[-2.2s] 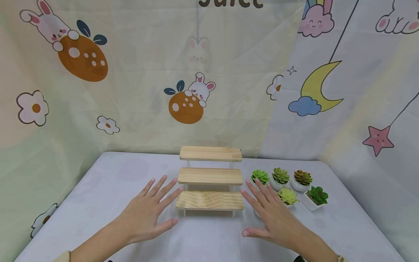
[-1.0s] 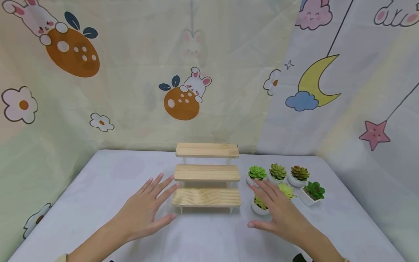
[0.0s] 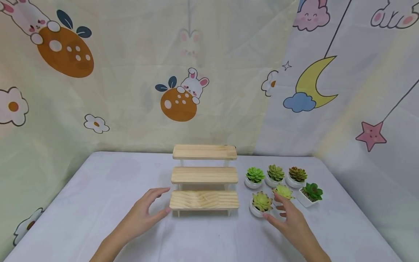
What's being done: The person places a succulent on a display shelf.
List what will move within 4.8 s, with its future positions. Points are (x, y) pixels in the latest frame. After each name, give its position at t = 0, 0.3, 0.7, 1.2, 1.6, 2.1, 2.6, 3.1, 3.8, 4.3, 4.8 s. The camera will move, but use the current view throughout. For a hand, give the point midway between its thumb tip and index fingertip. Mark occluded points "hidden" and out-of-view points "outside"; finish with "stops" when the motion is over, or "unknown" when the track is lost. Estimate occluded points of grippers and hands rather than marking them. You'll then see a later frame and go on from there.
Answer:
yellow-green succulent in round white pot: (261, 205) (261, 205) (261, 205) (261, 203) (261, 203) (261, 203) (262, 202) (254, 196) (224, 195) (206, 195) (199, 195)
right hand: (269, 204) (268, 207) (266, 206) (264, 208) (263, 210) (265, 208) (265, 207) (255, 200) (225, 199) (208, 199) (201, 199)

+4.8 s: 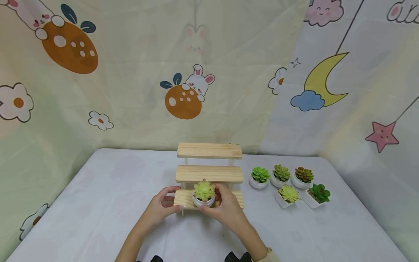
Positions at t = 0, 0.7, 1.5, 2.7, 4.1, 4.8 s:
right hand: (206, 198) (202, 198) (207, 197) (266, 184) (293, 192) (293, 200)

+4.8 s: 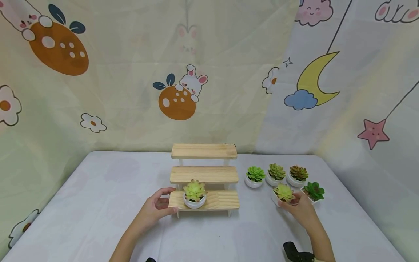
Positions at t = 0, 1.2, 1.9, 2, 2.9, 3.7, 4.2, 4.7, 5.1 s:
pale green succulent in square white pot: (283, 195) (282, 188) (260, 183) (255, 184) (220, 192) (214, 194) (217, 194) stops
right hand: (289, 199) (288, 192) (265, 187) (260, 188) (224, 197) (219, 197) (221, 195) (225, 193) (224, 193)

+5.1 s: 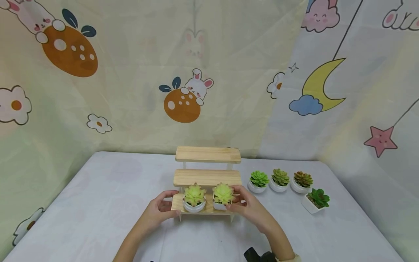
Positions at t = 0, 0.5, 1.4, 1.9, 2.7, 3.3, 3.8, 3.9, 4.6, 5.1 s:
right hand: (228, 196) (228, 199) (228, 200) (228, 199) (230, 197) (261, 178) (269, 181) (269, 182) (265, 186) (261, 186)

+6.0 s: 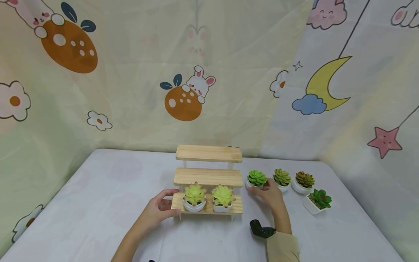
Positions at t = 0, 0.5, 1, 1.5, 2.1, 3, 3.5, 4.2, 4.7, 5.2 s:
bright green succulent in round white pot: (256, 180) (256, 180) (259, 173) (257, 165) (232, 166) (209, 169) (203, 168) (199, 169) stops
right hand: (258, 185) (259, 184) (261, 176) (256, 169) (233, 170) (216, 174) (211, 175) (208, 177) (208, 176) (224, 171)

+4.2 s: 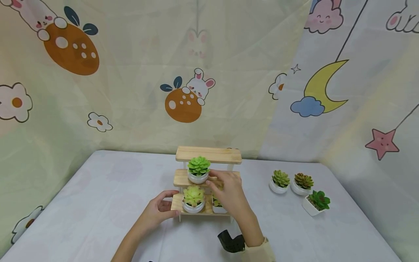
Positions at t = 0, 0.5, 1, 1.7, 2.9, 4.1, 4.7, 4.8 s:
right hand: (208, 178) (208, 177) (223, 172) (261, 166) (286, 180) (284, 185) stops

